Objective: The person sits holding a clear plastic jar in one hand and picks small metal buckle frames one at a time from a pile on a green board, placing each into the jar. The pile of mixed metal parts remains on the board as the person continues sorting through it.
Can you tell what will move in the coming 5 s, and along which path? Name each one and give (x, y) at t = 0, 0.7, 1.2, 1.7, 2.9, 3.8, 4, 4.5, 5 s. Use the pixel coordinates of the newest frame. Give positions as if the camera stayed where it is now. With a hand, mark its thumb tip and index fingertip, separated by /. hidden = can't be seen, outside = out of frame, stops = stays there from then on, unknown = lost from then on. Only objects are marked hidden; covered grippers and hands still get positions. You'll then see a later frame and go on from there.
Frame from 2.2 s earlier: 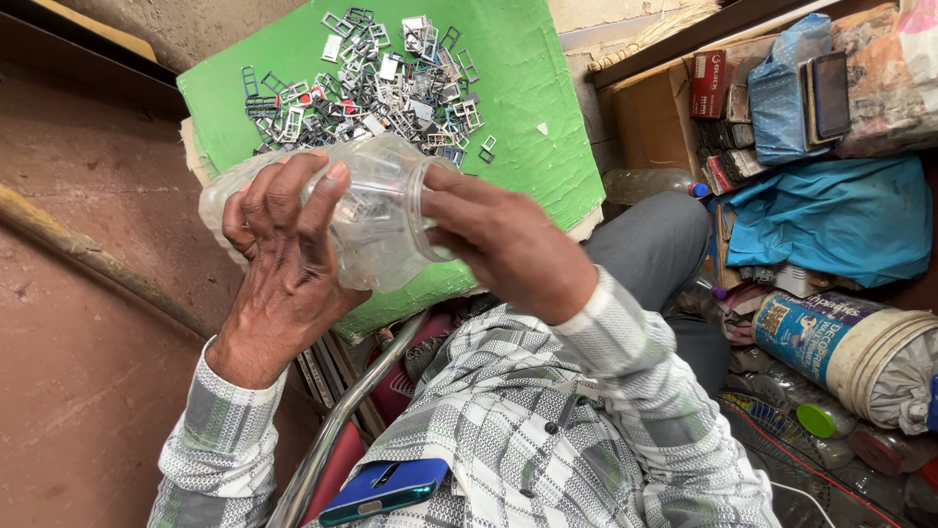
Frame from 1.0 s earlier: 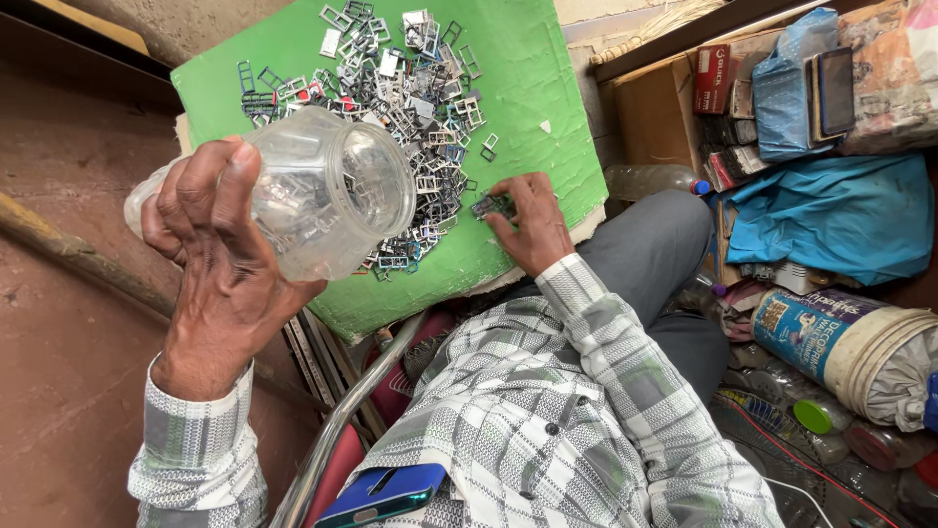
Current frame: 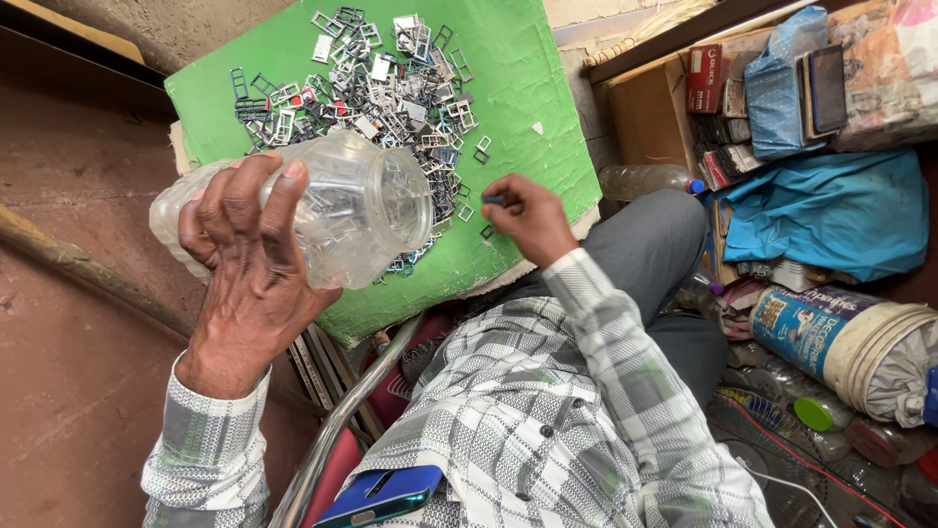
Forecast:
clear plastic jar: (303, 210) (285, 205) (282, 207) (286, 207) (293, 205) (293, 207) (295, 209) (303, 213) (321, 218)
bunch of silver metal frames: hidden hidden (471, 193) (483, 211) (487, 213) (503, 210) (514, 197) (497, 188) hidden
left hand: (343, 291)/(296, 174) (337, 284)/(264, 171) (336, 279)/(253, 169) (338, 279)/(255, 171) (341, 281)/(269, 165) (335, 293)/(273, 172) (334, 293)/(276, 172) (346, 291)/(299, 175) (363, 292)/(318, 181)
right hand: (479, 205)/(482, 191) (464, 218)/(456, 169) (502, 219)/(500, 183) (512, 223)/(493, 199) (508, 212)/(506, 185) (499, 212)/(504, 181) (501, 195)/(502, 174) (499, 191)/(491, 169) (442, 225)/(431, 181)

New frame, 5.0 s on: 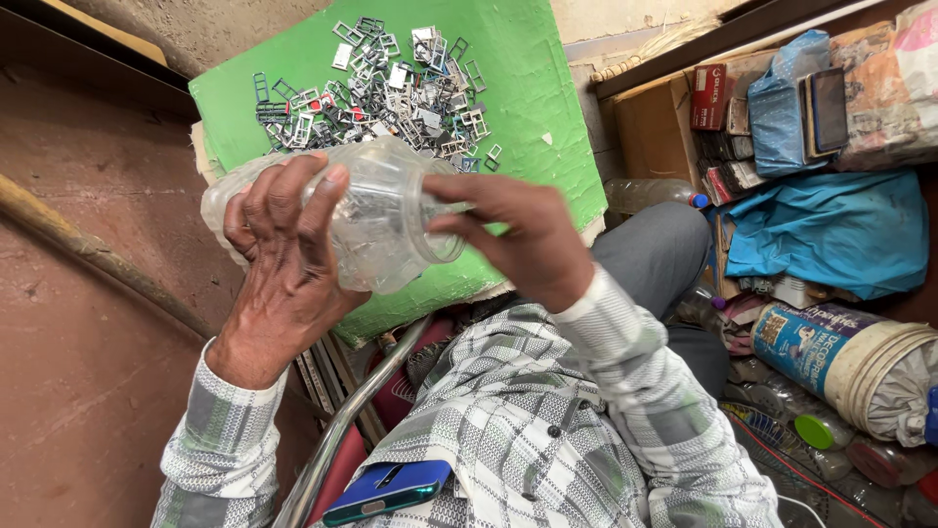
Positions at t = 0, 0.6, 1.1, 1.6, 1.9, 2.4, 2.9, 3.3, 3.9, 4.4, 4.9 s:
clear plastic jar: (336, 216) (309, 204) (313, 204) (306, 205) stops
bunch of mixed metal frames: hidden (482, 220) (492, 219) (510, 209) (508, 211) (499, 216) (504, 223) (498, 223) (498, 223) (492, 216) (505, 225)
left hand: (371, 290)/(337, 179) (346, 286)/(288, 168) (347, 282)/(293, 166) (345, 290)/(288, 170) (345, 291)/(289, 167) (344, 286)/(296, 168) (344, 290)/(295, 171) (342, 293)/(294, 167) (342, 290)/(290, 166) (345, 284)/(288, 164) (343, 282)/(286, 165)
right hand: (452, 226)/(443, 182) (487, 237)/(488, 211) (483, 234)/(489, 202) (510, 211)/(516, 196) (507, 216)/(511, 195) (480, 230)/(487, 193) (493, 224)/(505, 198) (501, 202)/(485, 174) (520, 209)/(480, 181) (475, 227)/(475, 185) (497, 254)/(515, 187)

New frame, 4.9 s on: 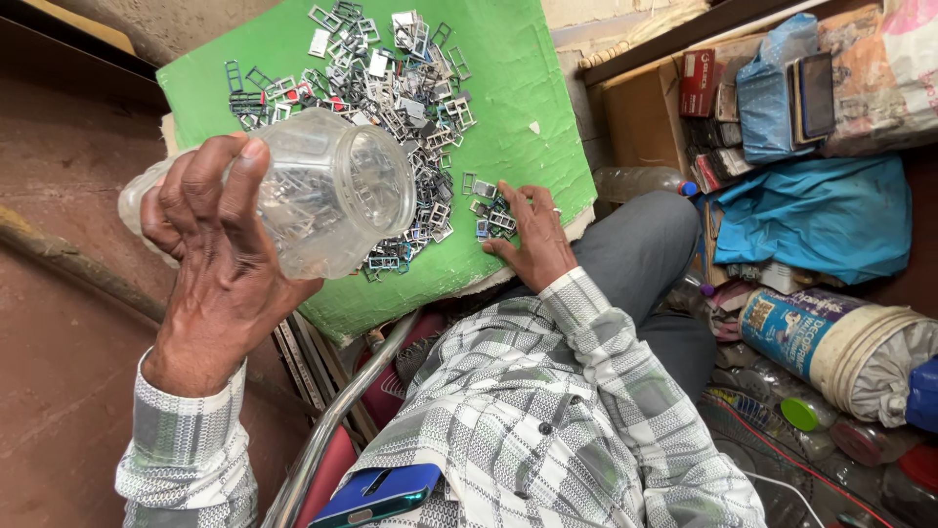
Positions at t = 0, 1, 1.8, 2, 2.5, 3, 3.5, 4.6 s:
clear plastic jar: (280, 195) (283, 200) (298, 209) (302, 211) (303, 212) (305, 211) (313, 211) (282, 202)
bunch of mixed metal frames: (494, 216) (483, 205) (478, 210) (477, 210) (478, 209) (481, 217) (451, 202) hidden
left hand: (326, 277)/(257, 154) (325, 289)/(265, 161) (334, 294)/(304, 170) (338, 290)/(312, 170) (338, 295)/(309, 169) (339, 291)/(314, 168) (350, 291)/(323, 174) (325, 288)/(263, 158)
right hand: (486, 245)/(504, 177) (479, 230)/(465, 184) (479, 225)/(475, 191) (477, 225)/(475, 191) (464, 223)/(480, 189) (465, 226)/(481, 202) (431, 220)/(446, 188) (485, 204)/(480, 171)

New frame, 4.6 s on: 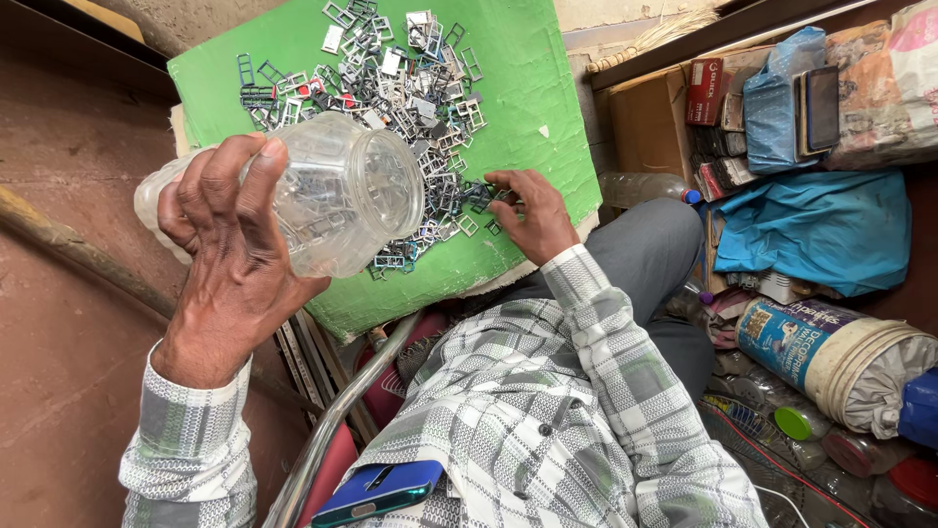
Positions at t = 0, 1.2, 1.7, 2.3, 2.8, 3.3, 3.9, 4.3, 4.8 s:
bunch of dark metal frames: (478, 195) (483, 202) (489, 205) (491, 211) stops
right hand: (491, 206)/(487, 173) (487, 218)/(498, 195) (486, 212)/(493, 199) (501, 208)/(504, 188) (504, 205)/(507, 196) (510, 216)/(505, 189) (516, 211)/(533, 192) (512, 210)/(538, 183) (513, 215)/(525, 183)

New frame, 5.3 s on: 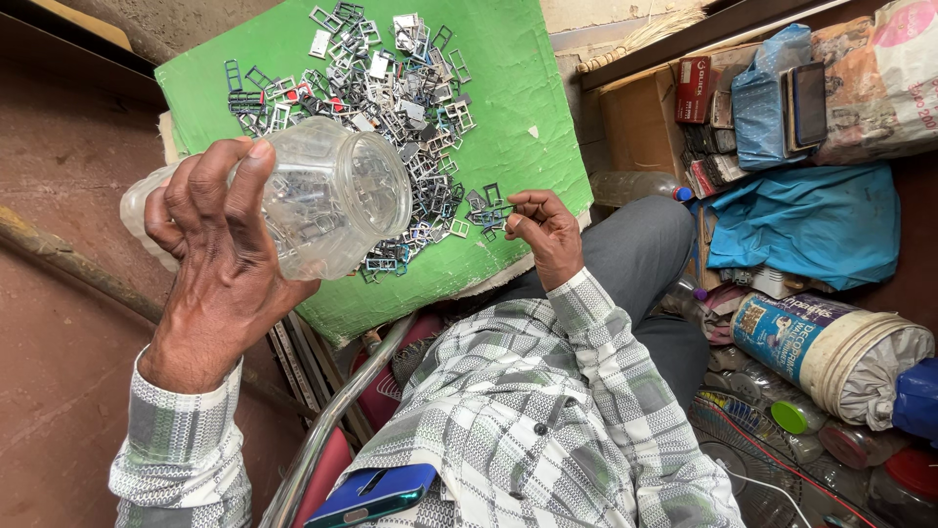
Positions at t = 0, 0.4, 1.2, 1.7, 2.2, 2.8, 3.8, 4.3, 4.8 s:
right hand: (507, 209)/(506, 187) (499, 210)/(500, 185) (465, 226)/(477, 208) (459, 223)/(468, 208) (459, 212)/(464, 189) (490, 219)/(496, 208) (485, 234)/(492, 224) (469, 229)/(476, 207) (494, 226)/(505, 209)

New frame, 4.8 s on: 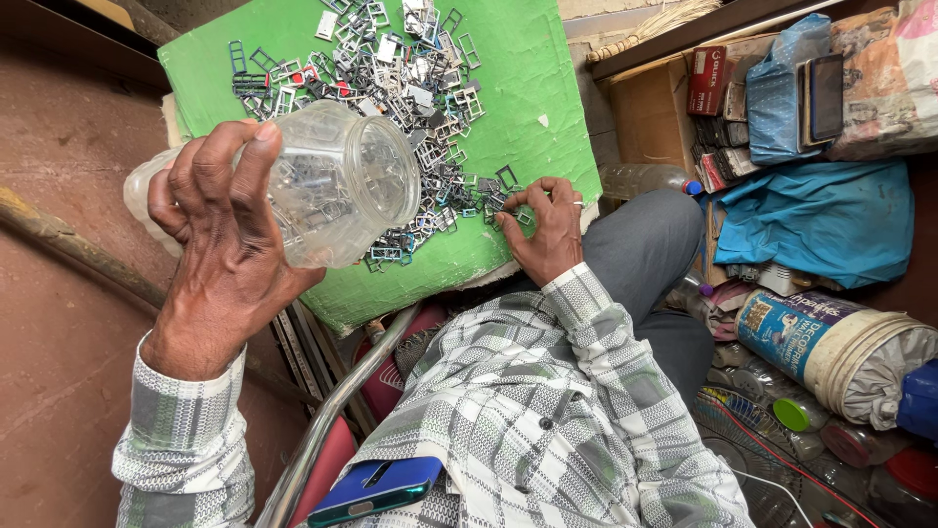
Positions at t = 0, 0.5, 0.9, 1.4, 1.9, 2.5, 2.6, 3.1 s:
right hand: (500, 216)/(512, 198) (485, 200)/(489, 184) (471, 205)/(483, 179) (475, 206)/(476, 176) (485, 193)/(492, 188) (467, 226)/(475, 204) (476, 226)/(485, 213) (491, 226)/(524, 157)

